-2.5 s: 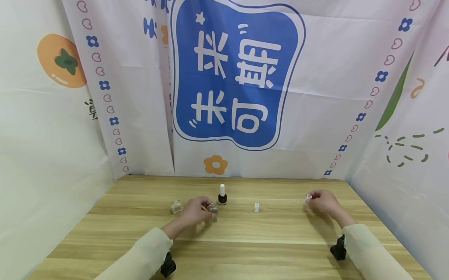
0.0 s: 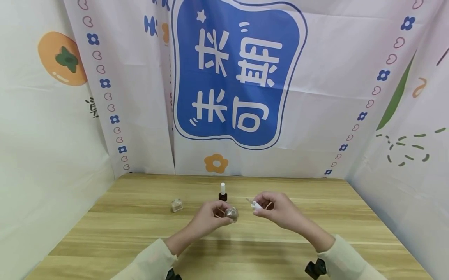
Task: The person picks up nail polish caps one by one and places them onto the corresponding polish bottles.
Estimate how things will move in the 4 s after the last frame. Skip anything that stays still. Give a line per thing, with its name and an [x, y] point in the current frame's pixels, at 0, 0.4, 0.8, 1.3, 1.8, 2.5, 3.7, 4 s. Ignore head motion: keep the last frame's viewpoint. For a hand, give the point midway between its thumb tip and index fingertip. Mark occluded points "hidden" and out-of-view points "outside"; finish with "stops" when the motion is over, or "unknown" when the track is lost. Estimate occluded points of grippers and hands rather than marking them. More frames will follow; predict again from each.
gray glass nail polish bottle: [232, 213] [232, 215] [233, 217] [235, 219] [235, 220] [236, 222] stops
white nail polish brush cap: [256, 206] [254, 210] [254, 212] [254, 213] [252, 212] [251, 212] [246, 214] [245, 215]
left hand: [227, 216] [227, 217] [228, 219] [230, 221] [230, 222] [231, 224] [234, 225] [235, 224]
right hand: [247, 209] [244, 213] [243, 215] [243, 216] [241, 215] [242, 215] [236, 217] [235, 218]

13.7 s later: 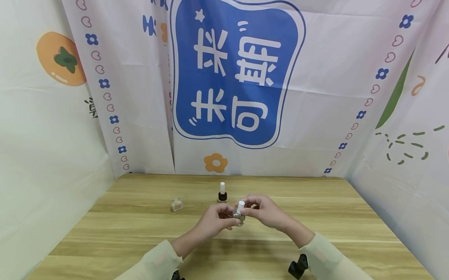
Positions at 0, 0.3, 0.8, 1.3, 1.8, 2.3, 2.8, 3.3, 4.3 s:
gray glass nail polish bottle: [239, 219] [239, 218] [238, 217] [238, 217] [237, 215] [237, 212] [236, 209] [234, 209] [233, 212]
white nail polish brush cap: [241, 206] [240, 205] [240, 205] [240, 204] [240, 203] [239, 201] [237, 199] [234, 199] [234, 201]
left hand: [234, 218] [233, 217] [233, 216] [233, 215] [232, 214] [231, 210] [230, 206] [227, 207] [226, 209]

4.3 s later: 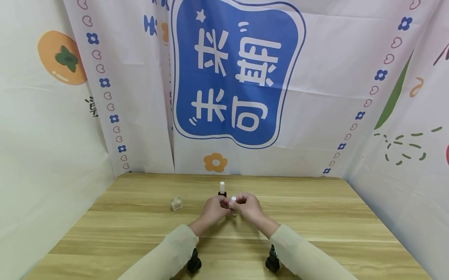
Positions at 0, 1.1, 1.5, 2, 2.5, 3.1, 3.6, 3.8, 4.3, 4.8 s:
left hand: [226, 209] [225, 211] [224, 211] [222, 209] [212, 200] [186, 180] [169, 183] [168, 187] [169, 195] [172, 201]
right hand: [226, 203] [224, 205] [224, 205] [228, 202] [241, 193] [257, 188] [258, 194] [257, 197] [251, 201] [248, 203]

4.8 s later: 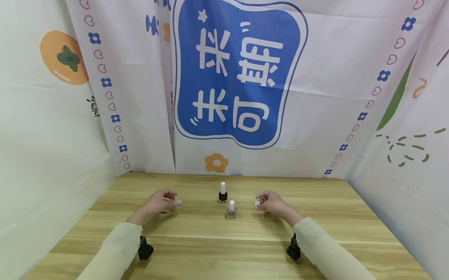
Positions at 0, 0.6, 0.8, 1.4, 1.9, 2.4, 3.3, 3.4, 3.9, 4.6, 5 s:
pale clear nail polish bottle: [177, 204] [177, 204] [178, 204] [178, 204] [179, 201] [181, 197] [201, 196] [204, 197] [218, 203] [235, 214] [237, 215]
white nail polish brush cap: [257, 205] [257, 205] [257, 205] [258, 204] [258, 201] [260, 197] [262, 193] [261, 193] [256, 194] [254, 201] [255, 204]
left hand: [172, 201] [173, 205] [172, 204] [172, 204] [174, 200] [176, 197] [197, 197] [200, 198] [213, 204] [230, 214] [233, 215]
right hand: [249, 203] [249, 205] [249, 206] [250, 206] [250, 203] [252, 199] [254, 195] [253, 194] [248, 196] [245, 203] [245, 207]

